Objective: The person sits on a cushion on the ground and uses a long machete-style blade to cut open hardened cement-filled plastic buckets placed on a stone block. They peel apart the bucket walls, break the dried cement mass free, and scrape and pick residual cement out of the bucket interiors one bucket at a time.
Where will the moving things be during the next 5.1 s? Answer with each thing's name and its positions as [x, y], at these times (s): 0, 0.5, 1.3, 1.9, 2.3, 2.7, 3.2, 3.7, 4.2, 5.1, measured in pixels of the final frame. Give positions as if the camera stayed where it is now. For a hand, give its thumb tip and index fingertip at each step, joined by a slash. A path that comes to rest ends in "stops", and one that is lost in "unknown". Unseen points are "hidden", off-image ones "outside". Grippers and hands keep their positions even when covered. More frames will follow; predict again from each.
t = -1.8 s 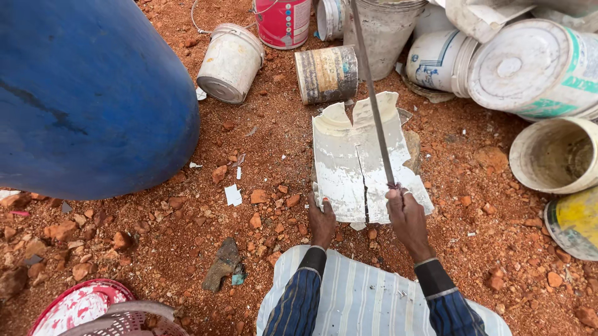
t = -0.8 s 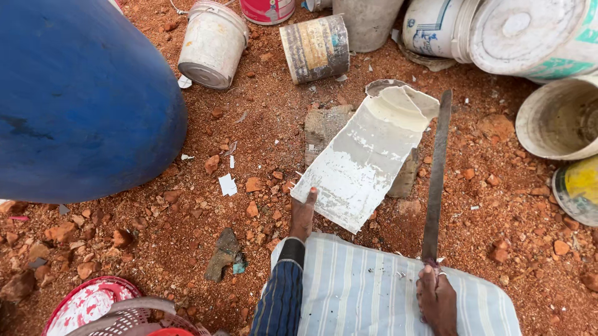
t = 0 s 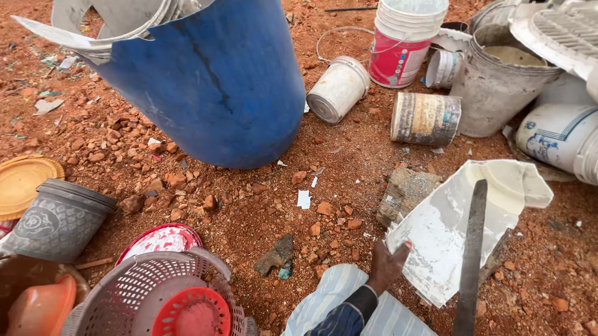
machete: [472, 242] [449, 215] [469, 140] [493, 280] [476, 226] [468, 215] [517, 311] [505, 283] [492, 275] [465, 269]
worn grey and tan bucket: [425, 119] [425, 119] [425, 119] [425, 119] [365, 126] [362, 128] [442, 170] [441, 180] [437, 183] [410, 168]
left hand: [415, 234]/[410, 223] outside [356, 255]/[362, 248] [335, 188]/[331, 178] [373, 136]/[364, 143] [384, 125]/[382, 126] [404, 189]/[418, 184] [443, 204]/[436, 192] [434, 207]/[424, 197] [400, 194]/[395, 177]

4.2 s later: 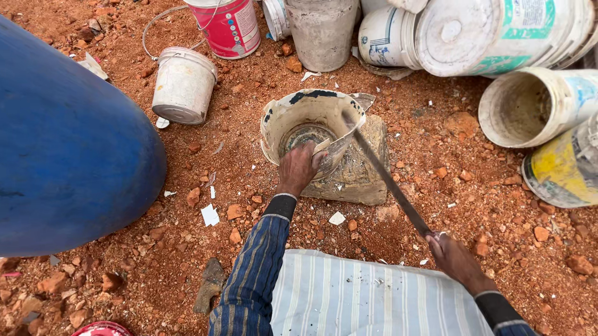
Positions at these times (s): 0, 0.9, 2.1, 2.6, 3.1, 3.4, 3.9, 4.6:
machete: [391, 182] [374, 185] [375, 190] [377, 190] [389, 135] [492, 120] [374, 195] [371, 183]
worn grey and tan bucket: [312, 133] [283, 132] [308, 197] [312, 139] [294, 106] [313, 111] [307, 118] [305, 140]
left hand: [323, 154]/[311, 149] [291, 159]/[279, 145] [282, 186]/[273, 169] [313, 153]/[307, 138] [300, 135]/[301, 128] [307, 133]/[303, 123] [294, 115]/[288, 114] [281, 142]/[264, 140]
right hand: [430, 234]/[434, 244] [416, 239]/[426, 246] [400, 273]/[398, 287] [402, 277]/[404, 288] [404, 248]/[409, 252] [398, 223]/[395, 235] [408, 252]/[417, 258] [406, 265]/[409, 269]

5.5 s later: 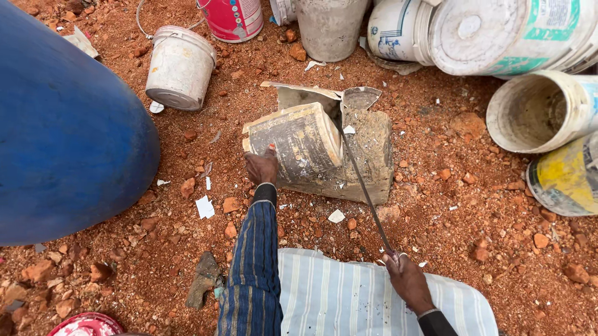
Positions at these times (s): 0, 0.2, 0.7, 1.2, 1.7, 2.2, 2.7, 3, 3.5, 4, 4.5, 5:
machete: [363, 189] [371, 186] [370, 202] [504, 115] [366, 194] [390, 188] [424, 209] stops
worn grey and tan bucket: [294, 140] [293, 140] [295, 146] [289, 144] [281, 146] [270, 133] [272, 156] [263, 165] [221, 150] [274, 150] [377, 200] [384, 231]
left hand: [269, 151]/[255, 156] [268, 151]/[253, 159] [266, 156]/[253, 164] [266, 156]/[253, 164] [248, 157]/[246, 161] [224, 161]/[215, 160] [212, 160]/[206, 162] [192, 157]/[201, 154] [133, 154]/[133, 150] [229, 141]/[237, 146] [358, 208]/[345, 196] [377, 266]/[400, 254]
right hand: [388, 258]/[396, 268] [405, 262]/[412, 273] [413, 248]/[419, 261] [427, 239]/[421, 242] [404, 246]/[413, 267] [402, 260]/[395, 275] [351, 201]/[357, 175] [362, 213]/[367, 203] [519, 275]/[530, 269] [439, 259]/[439, 250] [362, 241]/[394, 216] [426, 237]/[442, 232]

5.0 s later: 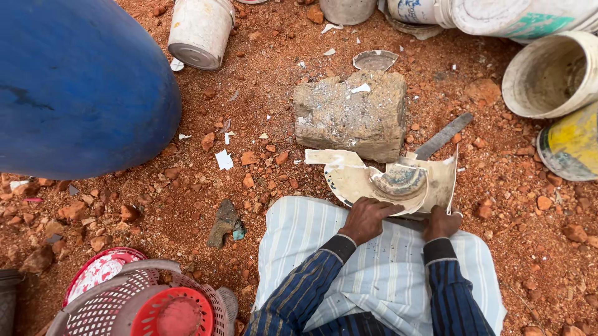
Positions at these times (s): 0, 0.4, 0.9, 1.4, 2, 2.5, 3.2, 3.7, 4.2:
machete: [439, 140] [439, 140] [430, 146] [426, 149] [423, 153] [516, 143] [498, 329] outside [489, 333]
worn grey and tan bucket: [392, 185] [374, 162] outside hidden hidden hidden hidden hidden hidden
yellow-labelled bucket: [570, 143] [570, 143] [570, 143] [570, 143] [570, 143] [570, 143] [546, 202] [522, 200] [458, 179]
left hand: [385, 213]/[407, 202] [364, 200]/[379, 188] outside [287, 182]/[292, 175] [334, 217]/[338, 212] [323, 215]/[326, 211] [492, 226]/[505, 178] [487, 212]/[489, 192] [457, 135]/[449, 123]
right hand: [432, 193]/[448, 190] [387, 191]/[390, 168] outside [362, 179]/[370, 181] [371, 183]/[377, 188] [496, 215]/[493, 217] outside outside outside

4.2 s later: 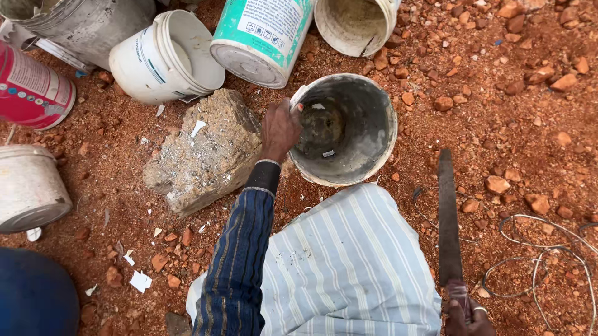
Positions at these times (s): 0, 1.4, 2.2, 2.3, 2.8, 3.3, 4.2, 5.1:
machete: [448, 229] hidden [356, 139] stops
yellow-labelled bucket: [341, 129] [348, 131] [316, 176] [315, 176] [314, 175] [314, 181] [311, 178] [316, 171]
left hand: [296, 108]/[285, 101] [308, 165]/[285, 157] [252, 207]/[239, 190] [252, 207]/[239, 191] [249, 201]/[235, 186] [256, 158]/[261, 148] [248, 157]/[254, 146] [256, 147]/[260, 142]

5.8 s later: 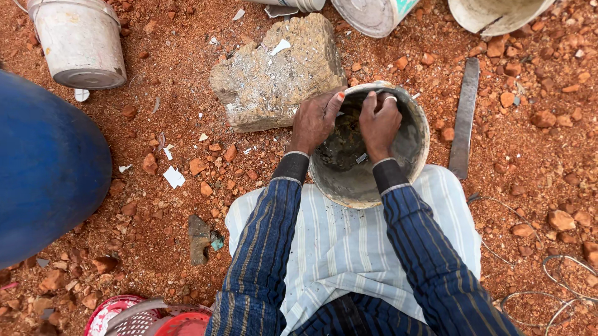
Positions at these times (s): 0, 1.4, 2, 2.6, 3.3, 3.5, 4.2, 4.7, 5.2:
yellow-labelled bucket: [368, 146] [381, 151] [377, 142] [380, 146] [372, 144] [371, 145] [378, 135] [364, 143] [367, 141]
left hand: [340, 94]/[342, 88] [370, 106]/[366, 98] [339, 101]/[337, 94] [341, 110]/[338, 101] [328, 105]/[327, 98] [328, 107]/[326, 98] [347, 97]/[345, 87] [317, 107]/[321, 94] [314, 118]/[316, 106]
right hand: [373, 91]/[376, 99] [413, 95]/[403, 108] [483, 152]/[457, 134] [364, 87]/[354, 99] [367, 143]/[358, 157] [384, 98]/[375, 104] [362, 174]/[379, 185] [380, 155]/[384, 141] [313, 134]/[305, 141]

